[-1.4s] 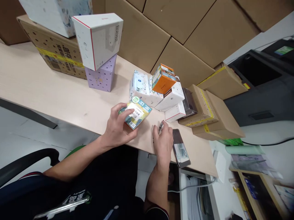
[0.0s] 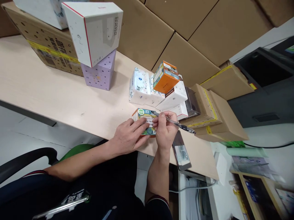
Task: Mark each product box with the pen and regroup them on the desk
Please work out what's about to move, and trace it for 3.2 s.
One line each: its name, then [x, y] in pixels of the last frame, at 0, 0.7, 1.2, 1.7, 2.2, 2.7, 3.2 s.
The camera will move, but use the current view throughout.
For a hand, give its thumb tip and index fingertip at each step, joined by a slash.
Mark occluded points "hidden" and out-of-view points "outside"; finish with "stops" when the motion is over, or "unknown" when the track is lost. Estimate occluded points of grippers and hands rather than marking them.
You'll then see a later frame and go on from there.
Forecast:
black and clear pen: [173, 122] [168, 120] [167, 120] [177, 130] [161, 120] [158, 122] [158, 122]
right hand: [162, 111]/[161, 116] [155, 113]/[152, 116] [154, 112]/[152, 116] [171, 118]/[169, 115] [159, 129]/[156, 117] [173, 147]/[182, 141] [180, 153]/[190, 145]

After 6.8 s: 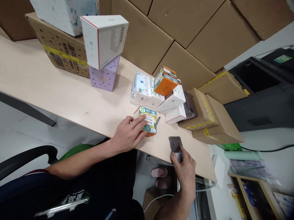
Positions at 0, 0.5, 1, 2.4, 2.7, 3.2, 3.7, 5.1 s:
colorful floral tea box with orange side: [147, 120] [147, 120] [152, 71] [148, 79] stops
black and clear pen: [158, 121] [158, 121] [158, 121] [158, 121] [158, 121] [158, 121] hidden [174, 137]
dark smartphone in clear case: [176, 149] [180, 158] stops
white power bank box with red trim: [105, 41] [105, 41] [103, 38] [139, 115] [139, 115] [144, 122] [141, 119] [134, 120]
left hand: [146, 130]/[149, 123] [136, 130]/[143, 122] [110, 64]/[78, 32] [123, 113]/[123, 100] [122, 114]/[124, 104] [125, 121]/[124, 100] [126, 114]/[122, 99] [145, 138]/[150, 136]
right hand: [173, 151]/[179, 147] [134, 132]/[148, 121] [142, 86]/[159, 70] [150, 138]/[154, 131] [148, 138]/[157, 128] [157, 136]/[167, 130] [157, 131]/[160, 125] [177, 136]/[177, 139]

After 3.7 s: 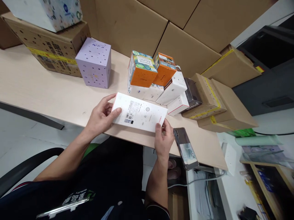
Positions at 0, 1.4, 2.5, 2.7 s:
black and clear pen: hidden [176, 129] [167, 124] [166, 124]
white power bank box with red trim: [139, 113] [132, 115] stops
left hand: [122, 110]/[117, 95] [145, 133]/[150, 130] stops
right hand: [158, 124]/[161, 118] [179, 127]/[179, 130] [157, 119]/[153, 122] [158, 118]/[154, 122]

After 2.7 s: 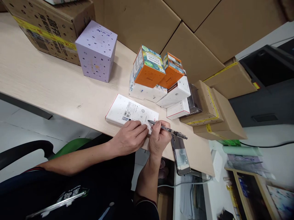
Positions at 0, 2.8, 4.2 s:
black and clear pen: [168, 130] hidden [153, 126]
dark smartphone in clear case: [181, 155] [150, 149] [185, 156]
right hand: [159, 122]/[154, 125] [165, 141]/[138, 140] [185, 159]/[186, 146]

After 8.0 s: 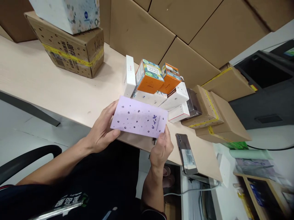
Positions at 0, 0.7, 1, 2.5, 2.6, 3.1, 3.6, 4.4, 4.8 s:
black and clear pen: [154, 141] [154, 141] hidden [197, 138] [195, 133] [189, 124] [188, 124] [157, 141] [156, 140]
left hand: [120, 133]/[123, 103] [121, 123]/[124, 105] [123, 129]/[121, 113] [147, 133]/[156, 127] [148, 133]/[156, 126] stops
right hand: [160, 134]/[161, 121] [155, 137]/[156, 129] [156, 138]/[159, 134] [187, 125]/[185, 121] [180, 120]/[181, 119] [172, 114]/[167, 118] [170, 115]/[166, 117] [159, 132]/[158, 126] [158, 131]/[156, 129]

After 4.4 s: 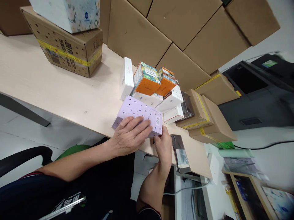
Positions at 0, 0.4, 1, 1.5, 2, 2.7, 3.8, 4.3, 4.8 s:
dark smartphone in clear case: [181, 153] [181, 153] [178, 148] [189, 165] [161, 162] [162, 153] [183, 154] [174, 146] [180, 156]
lilac dotted box: [138, 116] [138, 116] [139, 117] [138, 117] [135, 116] [135, 115] [138, 117] [140, 118] [132, 117]
left hand: [145, 133]/[152, 128] [145, 132]/[151, 127] [145, 132]/[153, 128] [145, 132]/[152, 128] [145, 136]/[150, 127] [145, 135]/[152, 128] [143, 133]/[152, 128] [130, 125]/[136, 117] [115, 117]/[119, 110]
right hand: [155, 132]/[155, 126] [154, 131]/[153, 130] [173, 148]/[181, 143] [202, 156]/[178, 142] [175, 139]/[143, 134] [176, 139]/[146, 136] [183, 153]/[183, 141] [171, 148]/[178, 141] [140, 138]/[144, 116]

